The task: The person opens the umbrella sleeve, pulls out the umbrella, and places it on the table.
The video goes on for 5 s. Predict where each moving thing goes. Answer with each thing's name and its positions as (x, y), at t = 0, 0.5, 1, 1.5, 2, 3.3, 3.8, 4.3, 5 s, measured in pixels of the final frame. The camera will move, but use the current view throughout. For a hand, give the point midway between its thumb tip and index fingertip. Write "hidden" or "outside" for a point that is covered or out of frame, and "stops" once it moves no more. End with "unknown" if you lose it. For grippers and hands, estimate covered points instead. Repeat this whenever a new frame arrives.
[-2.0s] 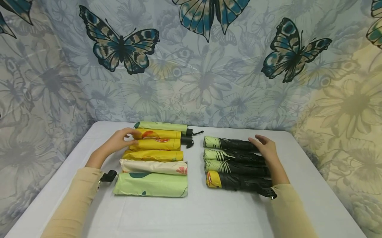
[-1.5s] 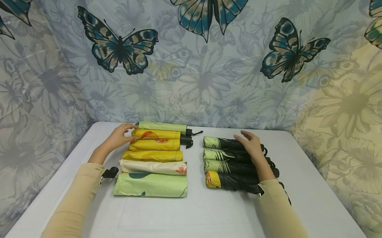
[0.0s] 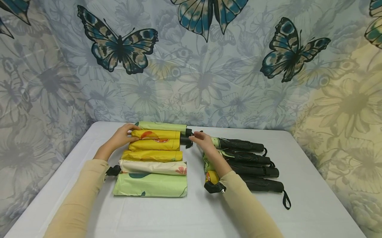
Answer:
black umbrella with striped yellow tip: (186, 138) (186, 138) (186, 139) (185, 141) (184, 142) (185, 139) (188, 138) (192, 137) (196, 137)
right hand: (197, 134) (193, 138) (193, 140) (192, 140) (189, 141) (196, 136) (203, 134) (209, 134) (217, 132)

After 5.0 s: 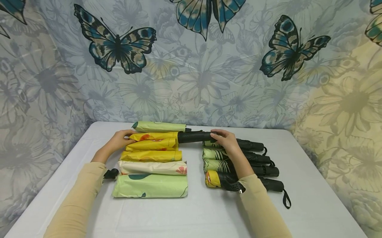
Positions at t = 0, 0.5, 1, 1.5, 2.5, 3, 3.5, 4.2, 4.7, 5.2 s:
black umbrella with striped yellow tip: (196, 137) (202, 135) (206, 133) (215, 130) (226, 133) (230, 135) stops
right hand: (217, 132) (227, 129) (235, 124) (248, 121) (258, 126) (263, 128) (264, 131) (263, 135) (261, 135) (259, 128)

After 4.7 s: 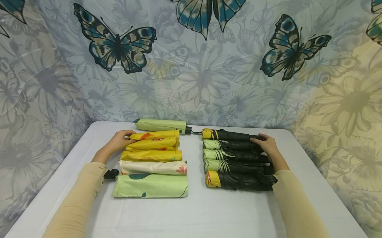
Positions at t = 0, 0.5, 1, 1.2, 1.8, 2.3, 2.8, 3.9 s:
left hand: (141, 138) (142, 133) (141, 124) (141, 122) (143, 121) (146, 121) (146, 123) (144, 126)
right hand: (262, 135) (259, 128) (235, 121) (225, 121) (204, 124) (198, 127) (196, 130) (194, 130)

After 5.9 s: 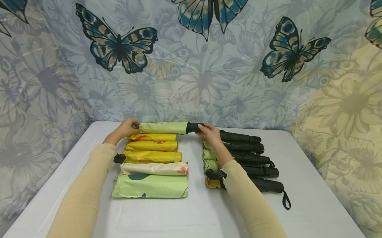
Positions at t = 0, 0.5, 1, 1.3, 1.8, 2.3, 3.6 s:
black umbrella with yellow tip: (195, 128) (199, 126) (207, 126) (210, 124) (215, 124) (227, 125) (227, 128)
right hand: (207, 124) (218, 122) (232, 120) (239, 120) (250, 120) (262, 121) (259, 129)

